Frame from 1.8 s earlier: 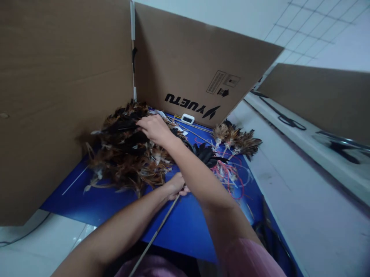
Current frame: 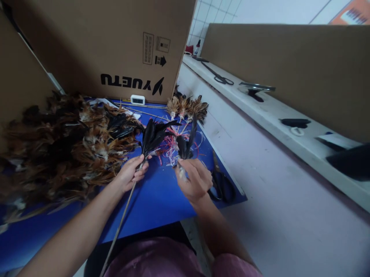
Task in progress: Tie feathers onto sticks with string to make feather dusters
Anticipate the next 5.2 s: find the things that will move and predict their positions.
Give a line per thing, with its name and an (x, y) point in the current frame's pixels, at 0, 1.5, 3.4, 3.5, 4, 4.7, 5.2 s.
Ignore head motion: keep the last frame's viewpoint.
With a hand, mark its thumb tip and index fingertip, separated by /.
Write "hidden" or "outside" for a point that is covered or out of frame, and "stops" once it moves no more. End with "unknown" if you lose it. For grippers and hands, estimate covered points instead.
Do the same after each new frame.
wooden stick with black feather head: (142, 164) (144, 161) (135, 186) (138, 177) (138, 165) (140, 166) (146, 164)
black feather tuft: (186, 149) (157, 138) hidden hidden hidden hidden hidden
slender black feather tuft: hidden hidden (49, 128) (51, 124) (158, 170) (159, 177) (161, 153)
left hand: (145, 156)/(151, 158) (148, 155)/(149, 161) (148, 160)/(147, 166) (148, 159)/(148, 165) (143, 156)/(146, 159) (144, 155)/(147, 160) (153, 162)/(151, 168)
right hand: (183, 165)/(177, 162) (149, 153)/(152, 158) (70, 128)/(73, 133) (78, 123)/(80, 129) (169, 162)/(164, 164) (158, 177)/(158, 177) (167, 157)/(162, 158)

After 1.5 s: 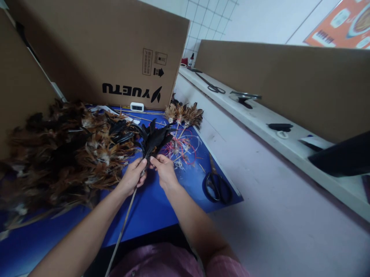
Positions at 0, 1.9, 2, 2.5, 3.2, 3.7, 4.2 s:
wooden stick with black feather head: (145, 165) (137, 189) (139, 180) (139, 169) (141, 169) (147, 168) (149, 167)
slender black feather tuft: hidden (55, 134) (59, 130) (159, 172) (159, 180) (161, 156) (156, 155)
left hand: (149, 159)/(150, 165) (149, 164)/(148, 170) (149, 162)/(148, 169) (144, 160)/(147, 163) (145, 159)/(148, 163) (153, 165)/(152, 171) (156, 168)/(153, 176)
right hand: (150, 157)/(153, 161) (75, 134)/(77, 138) (83, 129)/(85, 134) (169, 164)/(165, 166) (159, 180)/(158, 180) (167, 159)/(162, 161) (152, 154)/(156, 156)

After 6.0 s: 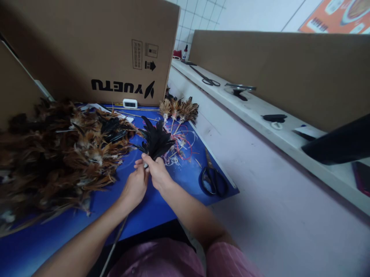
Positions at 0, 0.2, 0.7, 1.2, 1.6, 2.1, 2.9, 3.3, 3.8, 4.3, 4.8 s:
wooden stick with black feather head: (146, 165) (147, 165) (144, 171) (143, 171) (138, 165) (138, 170) (138, 168) (138, 167) (140, 167) (141, 171) (141, 171)
glossy black feather tuft: (110, 126) (110, 126) (110, 126) (110, 126) (110, 126) (110, 126) (116, 128) (125, 133) (149, 138) (149, 154) (148, 154)
left hand: (147, 170)/(149, 170) (147, 172)/(148, 171) (150, 162)/(148, 172) (150, 165)/(145, 173) (145, 161)/(140, 168) (146, 164)/(141, 170) (146, 162)/(139, 170) (145, 162)/(138, 171) (146, 163)/(139, 171) (151, 166)/(143, 172) (151, 164)/(144, 171)
right hand: (142, 154)/(140, 162) (145, 154)/(140, 163) (145, 154)/(135, 162) (144, 157)/(134, 162) (148, 155)/(149, 154) (112, 134)/(103, 137) (106, 121)/(109, 121) (117, 126)/(117, 122) (143, 133)/(138, 132) (150, 156)/(144, 157) (149, 158)/(144, 159)

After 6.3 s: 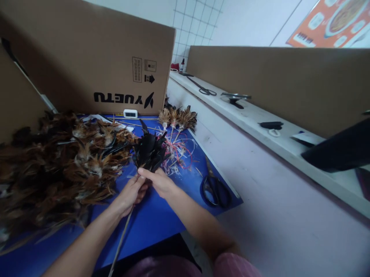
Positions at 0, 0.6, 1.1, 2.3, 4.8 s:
right hand: (138, 171)/(138, 171) (139, 166)/(138, 169) (140, 166)/(136, 169) (138, 169)/(137, 171) (144, 190)/(136, 177)

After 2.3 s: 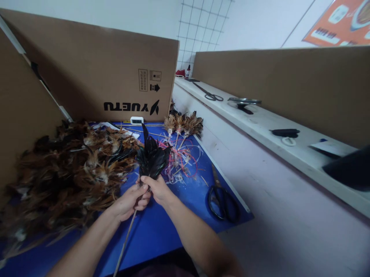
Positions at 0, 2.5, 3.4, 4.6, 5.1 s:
wooden stick with black feather head: (142, 186) (140, 185) (139, 183) (93, 190) (82, 188)
right hand: (141, 177)/(140, 180) (147, 199)/(139, 184) (153, 196)/(148, 188) unknown

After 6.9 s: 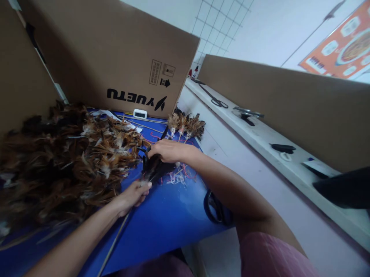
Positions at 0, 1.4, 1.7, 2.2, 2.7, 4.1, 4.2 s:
left hand: (156, 182)/(145, 192) (154, 182)/(143, 190) (152, 179)/(143, 188) (150, 177)/(141, 188) (153, 182)/(146, 184) (147, 186)/(138, 192) (147, 187)/(138, 191)
right hand: (160, 157)/(151, 164) (159, 161)/(156, 163) (155, 163)/(151, 163) (156, 183)/(157, 186) (140, 174)/(138, 172) (139, 175)/(135, 182) (138, 175)/(135, 181)

